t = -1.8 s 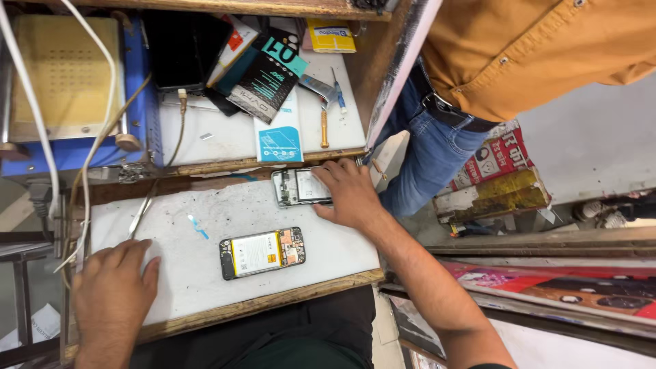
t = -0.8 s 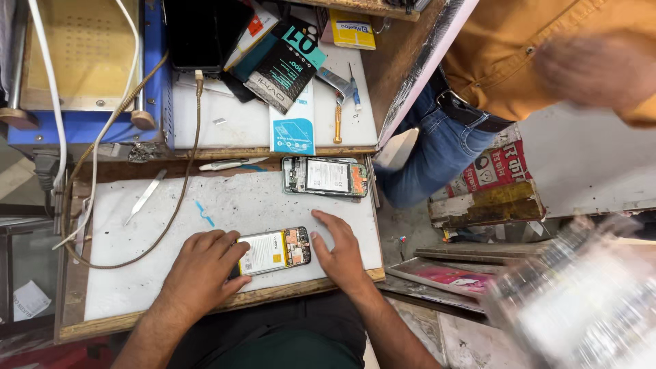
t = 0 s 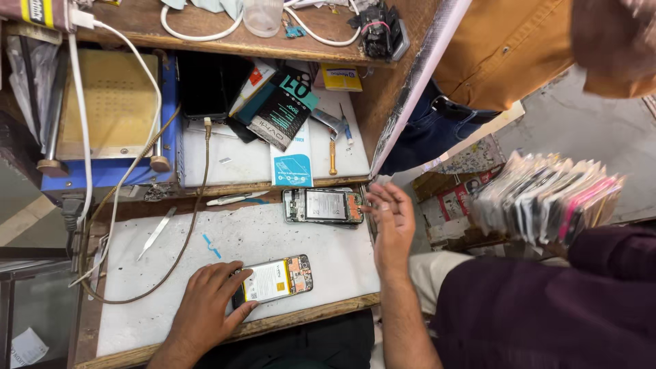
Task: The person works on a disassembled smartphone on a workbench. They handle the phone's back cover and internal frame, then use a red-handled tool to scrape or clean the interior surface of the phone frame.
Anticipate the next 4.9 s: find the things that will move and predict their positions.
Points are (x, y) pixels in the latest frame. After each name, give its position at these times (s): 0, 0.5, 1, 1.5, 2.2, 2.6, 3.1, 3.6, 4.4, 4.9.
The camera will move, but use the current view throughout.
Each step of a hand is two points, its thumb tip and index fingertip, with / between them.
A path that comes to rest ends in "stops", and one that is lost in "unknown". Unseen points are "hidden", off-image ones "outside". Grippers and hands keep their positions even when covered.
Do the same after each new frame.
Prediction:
phone inner frame with metal plate: hidden (394, 164) (309, 231) (267, 247) (273, 250) (277, 254) (310, 262) (326, 257) (332, 263) (335, 268)
left hand: (258, 301)/(252, 263) (267, 296)/(261, 263) (272, 275)/(271, 254) (254, 256)/(262, 248) (258, 256)/(260, 240) (261, 254)/(262, 236) (299, 271)/(282, 233) (304, 294)/(304, 255) (306, 298)/(308, 253) (308, 300)/(309, 264)
right hand: (383, 201)/(386, 183) (437, 208)/(410, 182) (316, 252)/(296, 260) (308, 277)/(298, 277) (309, 286)/(300, 287) (310, 282)/(299, 278) (327, 250)/(323, 255) (348, 259)/(342, 244) (352, 276)/(354, 242) (354, 276)/(351, 244)

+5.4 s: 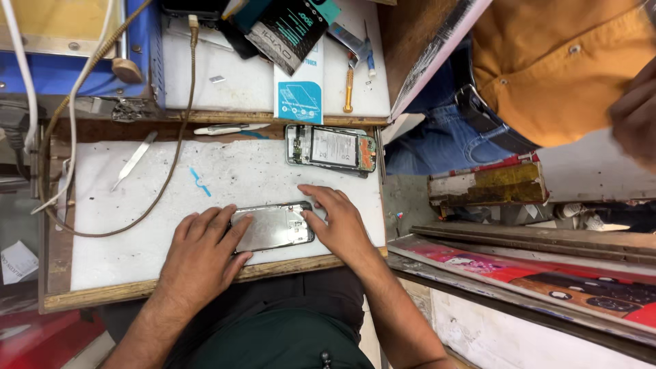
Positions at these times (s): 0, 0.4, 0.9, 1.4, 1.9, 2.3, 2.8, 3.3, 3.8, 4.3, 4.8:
phone inner frame with metal plate: (271, 228) (266, 219) (266, 202) (266, 202) (266, 202) (266, 202) (266, 202) (266, 202) (266, 202) (260, 199) (263, 198)
black phone back cover: hidden (461, 158) (461, 158) (376, 200) (364, 186) (268, 153) (229, 137) stops
thin black plastic strip: hidden hidden hidden hidden hidden (402, 209) (402, 209) (351, 179) (241, 224) (238, 170) (247, 170)
left hand: (249, 255)/(249, 214) (246, 250)/(245, 207) (250, 225)/(246, 198) (344, 187)/(340, 167) (325, 177)/(333, 165) (216, 162)/(219, 148) (170, 167)/(162, 153) (200, 200)/(198, 190) (238, 234)/(244, 218) (213, 181)/(215, 172) (225, 173)/(227, 168)
right hand: (304, 217)/(302, 189) (292, 238)/(294, 199) (322, 228)/(318, 218) (323, 238)/(319, 233) (323, 235)/(318, 229) (322, 231)/(318, 224) (337, 216)/(331, 205) (358, 181)/(356, 168) (254, 235)/(242, 224) (286, 227)/(282, 169) (289, 227)/(281, 168)

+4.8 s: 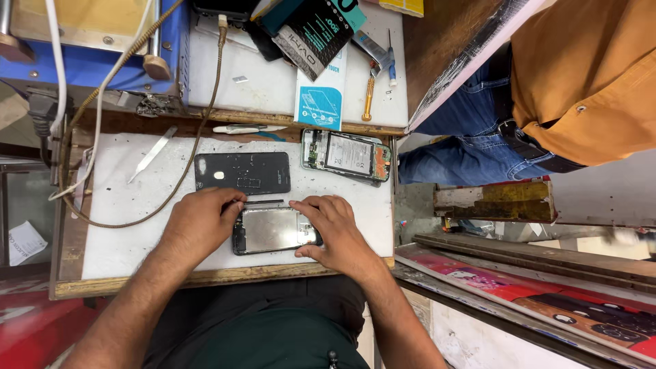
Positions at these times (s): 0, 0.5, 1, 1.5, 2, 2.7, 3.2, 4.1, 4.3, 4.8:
opened phone with yellow-edged battery: hidden hidden hidden hidden (291, 224) (288, 231) (282, 232) (293, 228) (294, 230) (300, 235)
phone inner frame with metal plate: (275, 230) (278, 228) (278, 229) (285, 228) (291, 216) (288, 220) (282, 220) (293, 224) (294, 227) (300, 233)
left hand: (241, 204)/(242, 198) (239, 209)/(246, 203) (246, 223)/(248, 206) (264, 258)/(265, 201) (274, 234)/(263, 212) (264, 233)/(266, 213) (253, 227)/(263, 211) (276, 237)/(275, 203) (282, 236)/(286, 204) (295, 246)/(292, 231)
right hand: (297, 257)/(293, 203) (299, 257)/(299, 203) (300, 257)/(298, 209) (310, 257)/(301, 210) (318, 229)/(313, 204) (315, 236)/(304, 217) (308, 228)/(294, 217) (301, 239)/(314, 192) (302, 240)/(311, 202) (307, 241)/(309, 230)

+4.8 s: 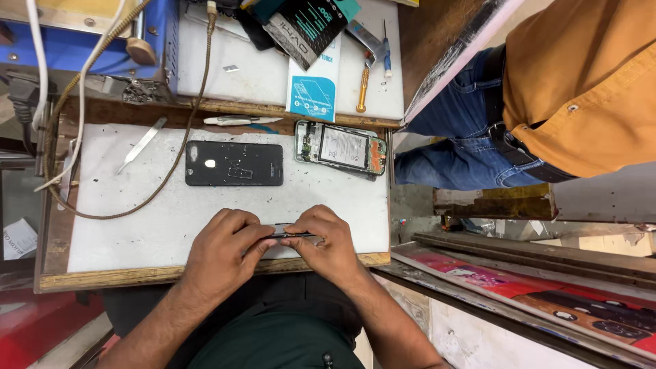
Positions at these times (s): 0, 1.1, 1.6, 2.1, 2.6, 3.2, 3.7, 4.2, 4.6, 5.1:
opened phone with yellow-edged battery: (279, 234) (276, 220) (274, 218) (269, 218) (269, 231) (268, 244) (267, 240) (269, 232) (277, 231) (286, 221)
phone inner frame with metal plate: (279, 232) (276, 225) (274, 225) (269, 223) (269, 235) (268, 245) (268, 242) (269, 235) (278, 234) (286, 224)
left hand: (273, 245)/(269, 229) (247, 243)/(245, 222) (245, 244)/(239, 231) (236, 241)/(228, 213) (225, 191)/(219, 176) (243, 156)/(244, 145) (239, 157)/(240, 137) (248, 202)/(249, 186) (267, 223)/(268, 211) (268, 230)/(270, 219)
right hand: (286, 240)/(288, 228) (301, 219)/(302, 216) (300, 215)/(300, 212) (292, 219)/(295, 207) (300, 232)/(304, 222) (303, 245)/(304, 238) (306, 241)/(302, 231) (306, 236)/(309, 225) (314, 236)/(312, 229) (305, 225)/(314, 214)

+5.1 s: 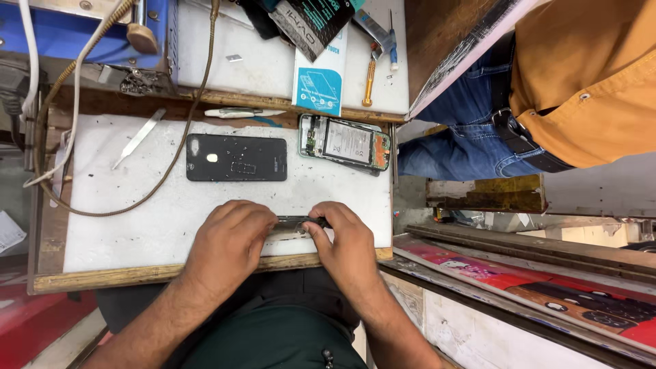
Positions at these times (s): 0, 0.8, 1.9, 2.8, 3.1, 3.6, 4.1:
opened phone with yellow-edged battery: (286, 220) (295, 235) (286, 231) (270, 226) (269, 227) (287, 228) (294, 234)
phone inner frame with metal plate: (286, 223) (295, 237) (286, 234) (270, 230) (269, 230) (287, 230) (294, 238)
left hand: (268, 229)/(270, 218) (284, 242)/(283, 232) (277, 240)/(279, 223) (272, 267)/(281, 254) (283, 261)/(285, 252) (264, 248)/(273, 228) (273, 244)/(277, 230)
right hand: (306, 224)/(314, 212) (302, 241)/(305, 227) (300, 236)/(298, 225) (300, 232)/(303, 221) (299, 233)/(303, 221) (301, 233)/(303, 224) (302, 237)/(304, 230)

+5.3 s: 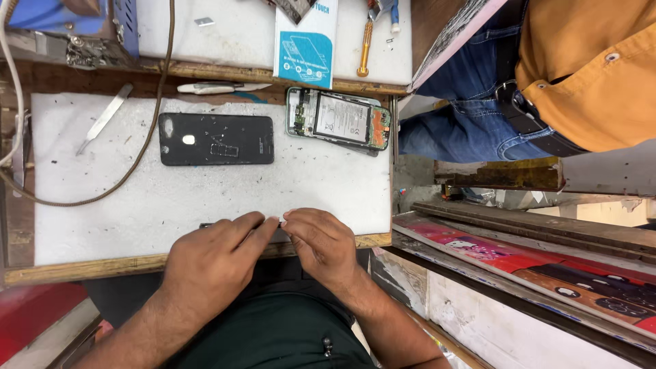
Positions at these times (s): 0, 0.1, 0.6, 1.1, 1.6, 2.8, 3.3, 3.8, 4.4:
opened phone with yellow-edged battery: (256, 227) (259, 224) (245, 223) (286, 216) (268, 204) (259, 200) stops
phone inner frame with metal plate: (256, 228) (259, 225) (245, 224) (286, 219) (268, 209) (259, 200) stops
left hand: (254, 240)/(270, 219) (255, 241)/(270, 222) (269, 242)/(270, 226) (265, 227)/(271, 209) (254, 208)/(250, 189) (240, 231)/(250, 182) (241, 234)/(254, 183) (201, 187)/(192, 147) (134, 131)/(130, 120)
right hand: (291, 228)/(287, 223) (292, 228)/(288, 223) (293, 227)/(292, 220) (292, 218)/(293, 205) (287, 207)/(283, 188) (280, 193)/(268, 171) (280, 187)/(272, 171) (300, 201)/(298, 174) (290, 213)/(285, 188)

